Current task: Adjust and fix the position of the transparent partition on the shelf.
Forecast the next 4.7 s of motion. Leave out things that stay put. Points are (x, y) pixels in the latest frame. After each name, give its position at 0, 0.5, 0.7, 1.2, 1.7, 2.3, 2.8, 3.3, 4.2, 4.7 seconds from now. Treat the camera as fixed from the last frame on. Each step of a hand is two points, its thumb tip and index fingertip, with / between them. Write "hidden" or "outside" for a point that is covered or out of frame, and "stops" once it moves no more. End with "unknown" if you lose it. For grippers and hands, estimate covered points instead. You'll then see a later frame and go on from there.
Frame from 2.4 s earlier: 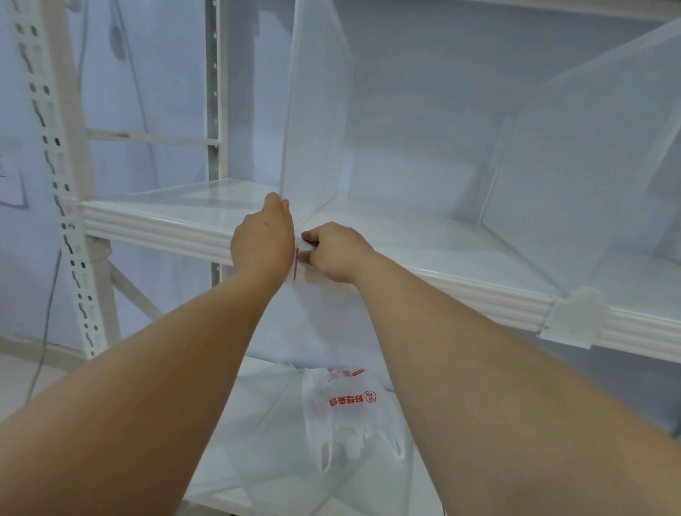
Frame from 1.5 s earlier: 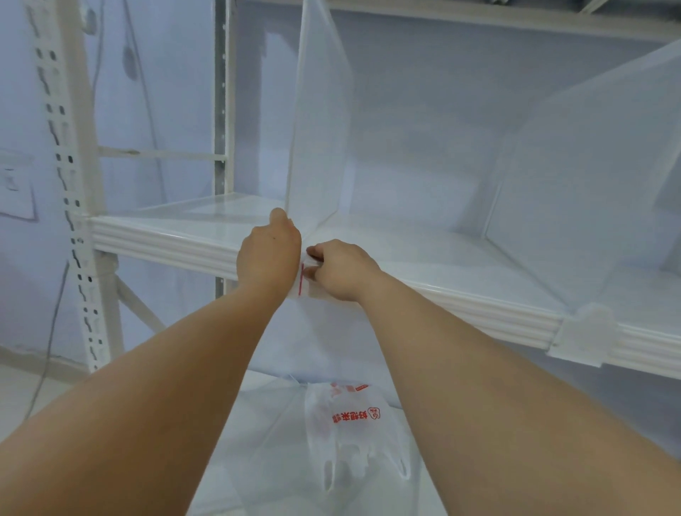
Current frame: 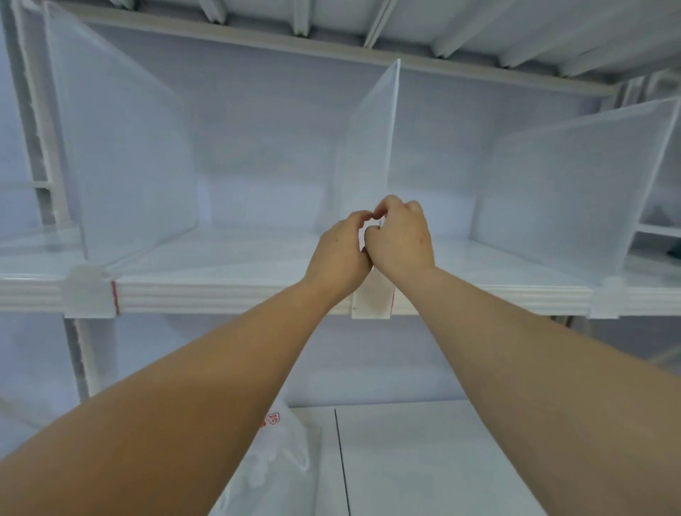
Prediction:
translucent plastic partition panel: (367, 165) (367, 165) (369, 165) (370, 166) (372, 164) (369, 163) (369, 162) (369, 161) (364, 171) (353, 202)
left hand: (367, 245)/(369, 212) (378, 293)/(365, 264) (376, 292)/(366, 270) (374, 284)/(364, 285) (373, 288)/(370, 284) (377, 281)/(372, 283) (373, 284)/(367, 280) (376, 287)/(368, 280) (397, 272)/(400, 266) (514, 255)/(514, 255)
right hand: (380, 226)/(376, 211) (377, 233)/(377, 245) (381, 242)/(378, 246) (378, 258)/(377, 261) (376, 258)/(375, 252) (377, 243)/(383, 256) (386, 259)/(386, 239) (381, 257)/(384, 234) (420, 267)/(411, 272) (533, 257)/(527, 262)

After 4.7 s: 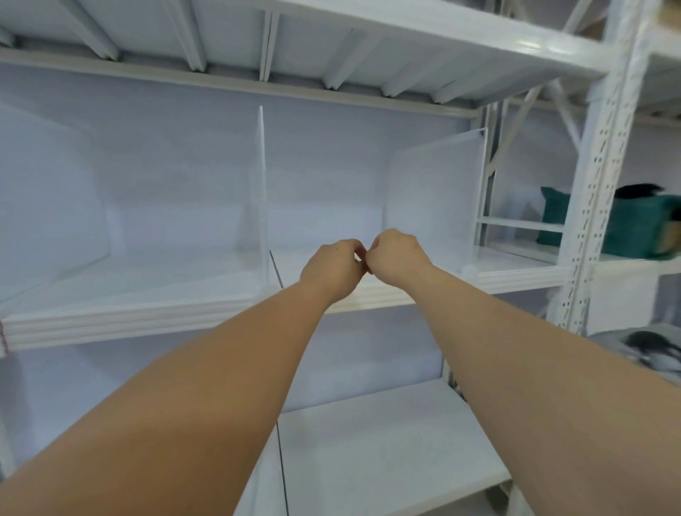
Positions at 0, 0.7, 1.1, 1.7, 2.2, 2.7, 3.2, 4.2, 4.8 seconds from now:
left hand: (361, 259)/(366, 258) (439, 269)/(452, 252) (442, 289)/(445, 270) (443, 286)/(452, 269) stops
right hand: (375, 259)/(373, 264) (480, 261)/(470, 251) (476, 269)/(479, 255) (466, 259)/(472, 259) (469, 266)/(470, 259) (470, 266)/(471, 258) (469, 266)/(474, 257) (473, 252)/(474, 256) (472, 253)/(475, 255)

